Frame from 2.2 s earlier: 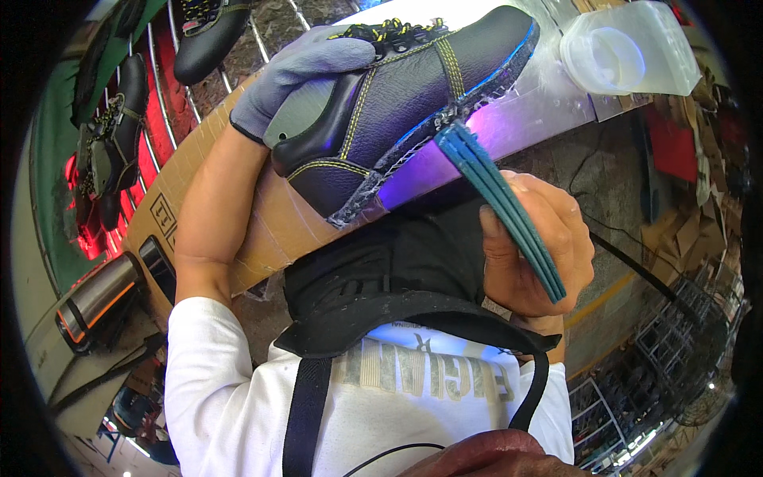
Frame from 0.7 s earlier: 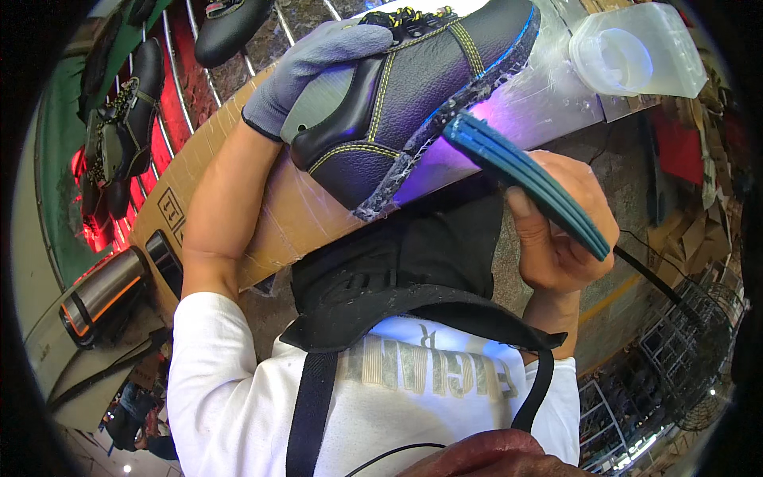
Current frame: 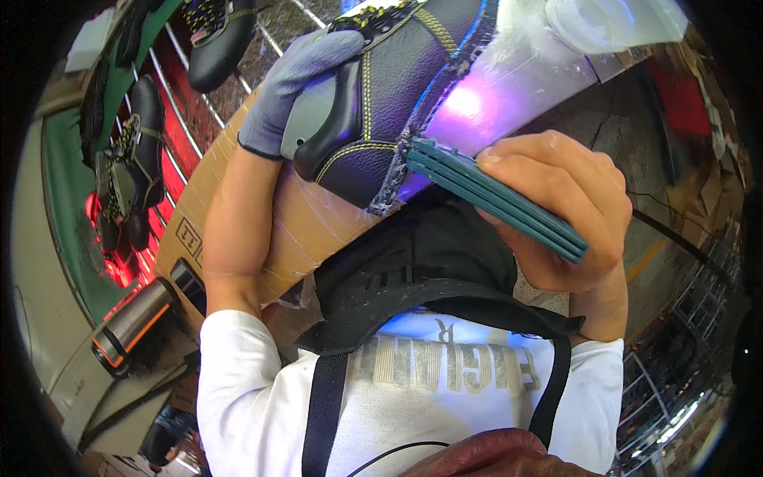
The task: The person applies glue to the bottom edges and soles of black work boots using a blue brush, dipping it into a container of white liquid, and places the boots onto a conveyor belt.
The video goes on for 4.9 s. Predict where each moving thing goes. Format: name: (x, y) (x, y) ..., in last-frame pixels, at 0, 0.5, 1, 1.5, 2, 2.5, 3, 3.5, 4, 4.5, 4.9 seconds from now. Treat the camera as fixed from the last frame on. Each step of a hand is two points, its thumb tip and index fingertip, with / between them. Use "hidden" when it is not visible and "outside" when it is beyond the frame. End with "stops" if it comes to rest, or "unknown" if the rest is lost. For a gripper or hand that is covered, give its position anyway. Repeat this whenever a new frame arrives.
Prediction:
blue glue brush: (495, 197) (503, 189) (535, 107) (623, 36) (627, 69) (594, 169) (592, 186) (587, 181) (611, 233) (579, 270) (569, 241)
black work boot with yellow stitching: (387, 101) (384, 95) (376, 95) (366, 84) (362, 74) (390, 87) (377, 107) (360, 103) (361, 84) (372, 33) (359, 21)
left hand: (338, 44)/(369, 40) (342, 42)/(377, 43) (336, 45)/(367, 45) (285, 80)/(342, 42) (288, 52)/(299, 26) (302, 46)/(330, 13) (325, 74)/(322, 22) (269, 29)/(292, 10) outside outside outside
right hand: (497, 192)/(502, 162) (496, 187)/(505, 158) (538, 128)/(547, 107) (623, 35)/(627, 36) (646, 79)/(631, 70) (612, 194)/(613, 142) (600, 200)/(607, 146) (599, 220)/(606, 156) (661, 287)/(644, 191) (585, 258)/(621, 256) (571, 241)/(606, 233)

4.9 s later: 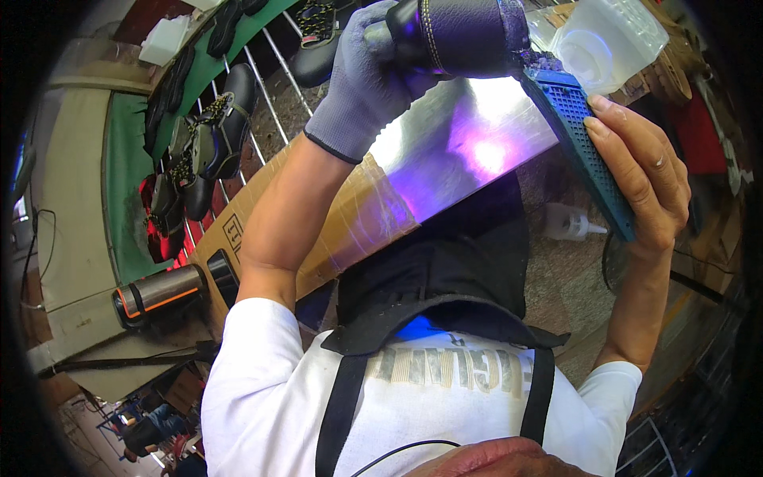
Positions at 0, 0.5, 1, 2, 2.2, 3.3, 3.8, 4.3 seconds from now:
blue glue brush: (579, 143) (557, 135) (551, 84) (525, 129) (519, 130) (519, 96) (516, 95) (553, 105)
black work boot with yellow stitching: (453, 36) (433, 33) (403, 131) outside outside outside outside hidden
black work boot with yellow stitching: (227, 124) (227, 124) (227, 124) (227, 124) (227, 124) (227, 124) (247, 111) (307, 66)
left hand: (413, 5)/outside (384, 13)/(430, 5) (389, 125)/(392, 104) outside outside (277, 56)/(250, 45) (275, 107)/(240, 70) (368, 75)/(352, 22)
right hand: (584, 155)/(592, 118) (571, 147)/(572, 120) (547, 96)/(538, 93) (528, 125)/(520, 130) (532, 127)/(523, 133) (523, 96)/(514, 98) (518, 96)/(513, 99) (558, 107)/(556, 102)

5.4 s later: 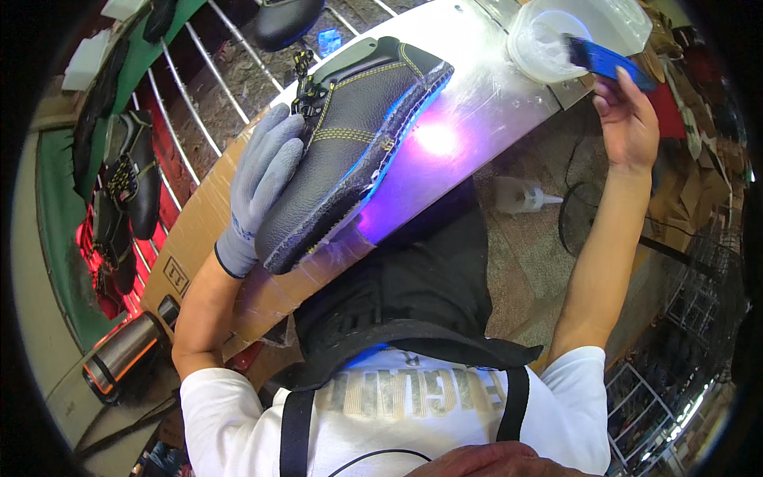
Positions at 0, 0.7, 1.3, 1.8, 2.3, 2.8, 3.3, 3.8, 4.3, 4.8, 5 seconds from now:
blue glue brush: (608, 62) (507, 105) (466, 141) (448, 155) (408, 231) (423, 185) (418, 203) (417, 228) (399, 252) (334, 327) (374, 283)
black work boot with yellow stitching: (348, 149) (348, 147) (342, 154) (331, 164) (311, 176) (307, 182) (300, 184) (304, 190) (299, 201) (289, 212) (284, 210)
left hand: (312, 177)/(298, 134) (261, 200)/(254, 152) (253, 207)/(242, 156) (253, 205)/(248, 154) (256, 203)/(249, 152) (283, 187)/(271, 158) (283, 191)/(274, 158) (273, 187)/(272, 145) (272, 191)/(267, 153) (278, 204)/(271, 170) (281, 208)/(269, 175)
right hand: (612, 73)/(600, 65) (502, 114)/(499, 106) (464, 153)/(475, 137) (433, 173)/(447, 158) (404, 224)/(406, 201) (441, 192)/(430, 178) (409, 229)/(417, 210) (403, 235)/(411, 215) (383, 261)/(395, 243) (339, 318)/(333, 308) (367, 290)/(371, 275)

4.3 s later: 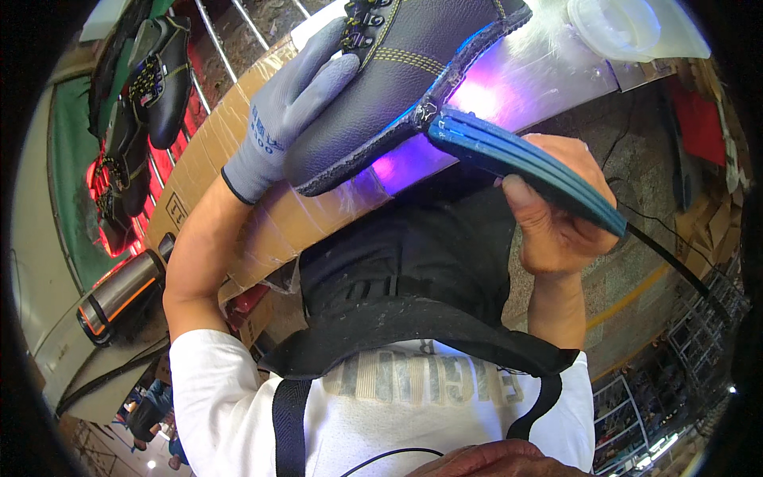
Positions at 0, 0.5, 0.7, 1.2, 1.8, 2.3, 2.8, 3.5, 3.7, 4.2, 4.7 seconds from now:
blue glue brush: (522, 165) (416, 254) (484, 200) (431, 240) (650, 87) (637, 18) (603, 79) (549, 114) (560, 159) (583, 200) (627, 125)
black work boot with yellow stitching: (403, 78) (387, 85) (387, 76) (376, 93) (368, 77) (315, 84) (336, 97) (342, 115) (340, 121) (334, 78) (332, 74)
left hand: (343, 85)/(350, 35) (346, 102)/(357, 50) (351, 105)/(356, 52) (343, 112)/(353, 62) (345, 103)/(343, 43) (336, 113)/(285, 28) (357, 125)/(346, 26) (343, 146)/(361, 59) (343, 146)/(352, 42) (336, 118)/outside (328, 110)/outside
right hand: (498, 173)/(521, 152) (420, 244)/(426, 224) (469, 209)/(484, 187) (419, 236)/(436, 221) (646, 86)/(642, 86) (632, 21)/(630, 24) (620, 96)/(602, 77) (566, 136)/(557, 94) (560, 199)/(586, 126) (525, 272)/(602, 208) (650, 188)/(650, 81)

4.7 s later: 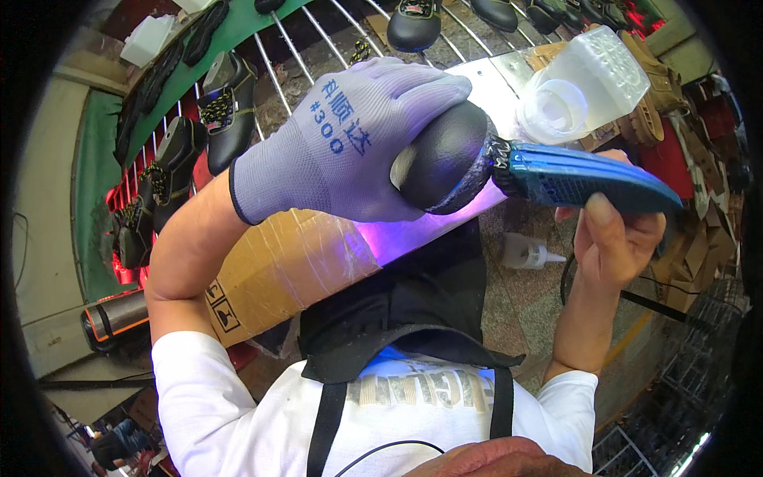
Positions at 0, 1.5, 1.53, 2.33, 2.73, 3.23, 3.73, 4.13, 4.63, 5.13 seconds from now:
blue glue brush: (584, 178) (595, 156) (595, 154) (570, 119) (552, 148) (520, 156) (460, 229) (445, 237) (423, 251) (383, 281)
black work boot with yellow stitching: (441, 153) (356, 64) (358, 69) (359, 165) (359, 186) (359, 198) (354, 199) (347, 201) (340, 206) (332, 209)
left hand: (424, 174)/(469, 88) (360, 104)/(343, 42) (355, 101)/(337, 43) (321, 142)/(347, 123) (311, 171)/(352, 141) (305, 188)/(350, 153) (302, 186)/(343, 151) (300, 176)/(336, 148) (298, 181)/(332, 152) (297, 179)/(330, 153)
right hand: (598, 202)/(595, 154) (590, 163)/(594, 158) (591, 158)/(594, 154) (573, 118)/(570, 122) (561, 154)/(554, 145) (523, 167)/(528, 150) (445, 242)/(461, 220) (441, 244)/(458, 221) (411, 254)/(426, 236) (377, 282)/(385, 264)

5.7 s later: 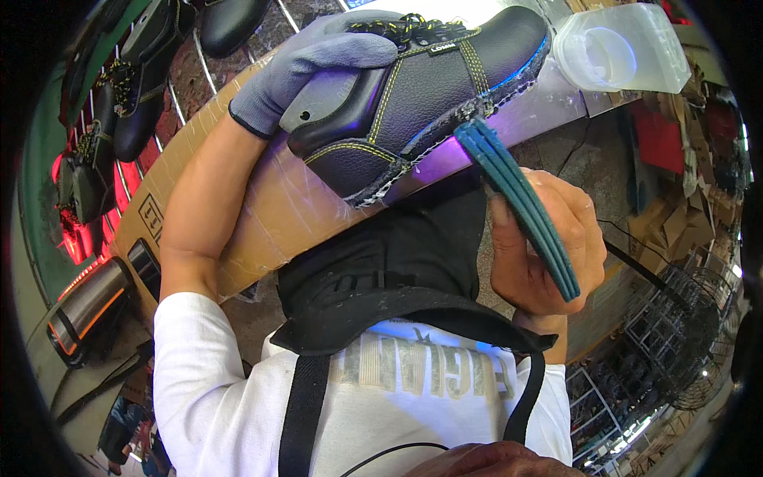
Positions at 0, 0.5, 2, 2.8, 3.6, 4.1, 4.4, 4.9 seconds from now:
blue glue brush: (520, 203) (464, 240) (558, 180) (581, 224) (534, 219) (489, 207) (511, 169) (475, 76)
black work boot with yellow stitching: (411, 101) (403, 102) (366, 94) (345, 70) (335, 4) outside (291, 15) (288, 124)
left hand: (380, 46)/(412, 22) (377, 50)/(404, 29) (311, 67)/outside outside outside outside (302, 56)/outside (227, 87)/(293, 77)
right hand: (499, 192)/(530, 175) (464, 236)/(476, 205) (538, 204)/(560, 172) (575, 235)/(580, 190) (542, 221)/(579, 194) (504, 207)/(528, 191) (514, 172)/(546, 142) (469, 82)/(478, 68)

